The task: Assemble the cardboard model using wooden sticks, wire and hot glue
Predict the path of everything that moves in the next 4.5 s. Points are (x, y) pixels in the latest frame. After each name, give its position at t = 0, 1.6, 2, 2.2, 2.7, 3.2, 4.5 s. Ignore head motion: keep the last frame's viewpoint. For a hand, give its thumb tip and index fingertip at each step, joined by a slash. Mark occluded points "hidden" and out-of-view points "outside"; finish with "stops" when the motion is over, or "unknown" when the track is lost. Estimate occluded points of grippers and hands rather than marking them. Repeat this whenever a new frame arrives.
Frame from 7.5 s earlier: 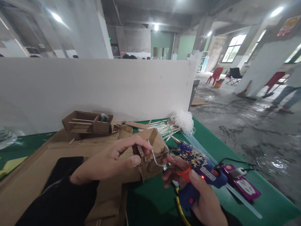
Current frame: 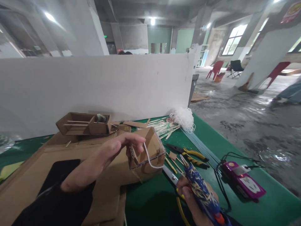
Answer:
blue patterned hot glue gun: (203, 192) hidden (216, 196) (215, 196) (213, 196) stops
left hand: (123, 139)/(145, 144) (151, 165)/(154, 162) (150, 174)/(156, 180) (149, 175)/(156, 178) (154, 160)/(159, 156) (155, 155)/(157, 159) (149, 163)/(155, 173)

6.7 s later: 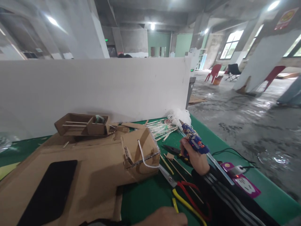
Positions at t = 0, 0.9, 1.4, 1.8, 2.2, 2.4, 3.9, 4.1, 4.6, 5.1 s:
blue patterned hot glue gun: (194, 139) (169, 149) (169, 149) (198, 137) (202, 130) (182, 123) (166, 130) stops
small cardboard piece: (170, 156) hidden hidden (177, 149) (176, 154) hidden hidden hidden hidden hidden
right hand: (183, 139)/(181, 148) (169, 156)/(171, 155) (170, 157)/(171, 155) (179, 148)/(181, 153) (177, 153)/(176, 146) (160, 144)/(163, 144) (151, 139)/(154, 148) stops

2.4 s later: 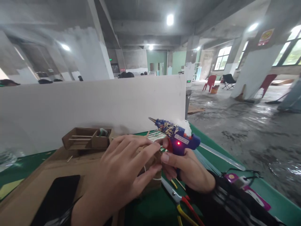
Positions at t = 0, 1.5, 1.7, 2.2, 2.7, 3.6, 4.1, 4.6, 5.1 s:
blue patterned hot glue gun: (178, 136) (166, 141) (166, 141) (166, 141) (166, 141) (166, 143) (168, 140) (176, 142) (174, 140)
small cardboard piece: hidden hidden hidden hidden hidden hidden (145, 147) (147, 155) (147, 151)
left hand: (156, 159)/(159, 149) (150, 156)/(154, 150) (152, 159)/(155, 152) (152, 160)/(157, 151) (152, 159)/(157, 151) (147, 153)/(158, 150) (146, 144)/(146, 147) (143, 152)/(147, 152) (153, 150)/(159, 152)
right hand: (159, 154)/(163, 154) (152, 150)/(155, 158) (153, 149)/(154, 155) (155, 149)/(155, 155) (154, 150)/(154, 157) (154, 151)/(160, 167) (156, 149)/(156, 155) (161, 149)/(163, 151) (160, 149)/(160, 150)

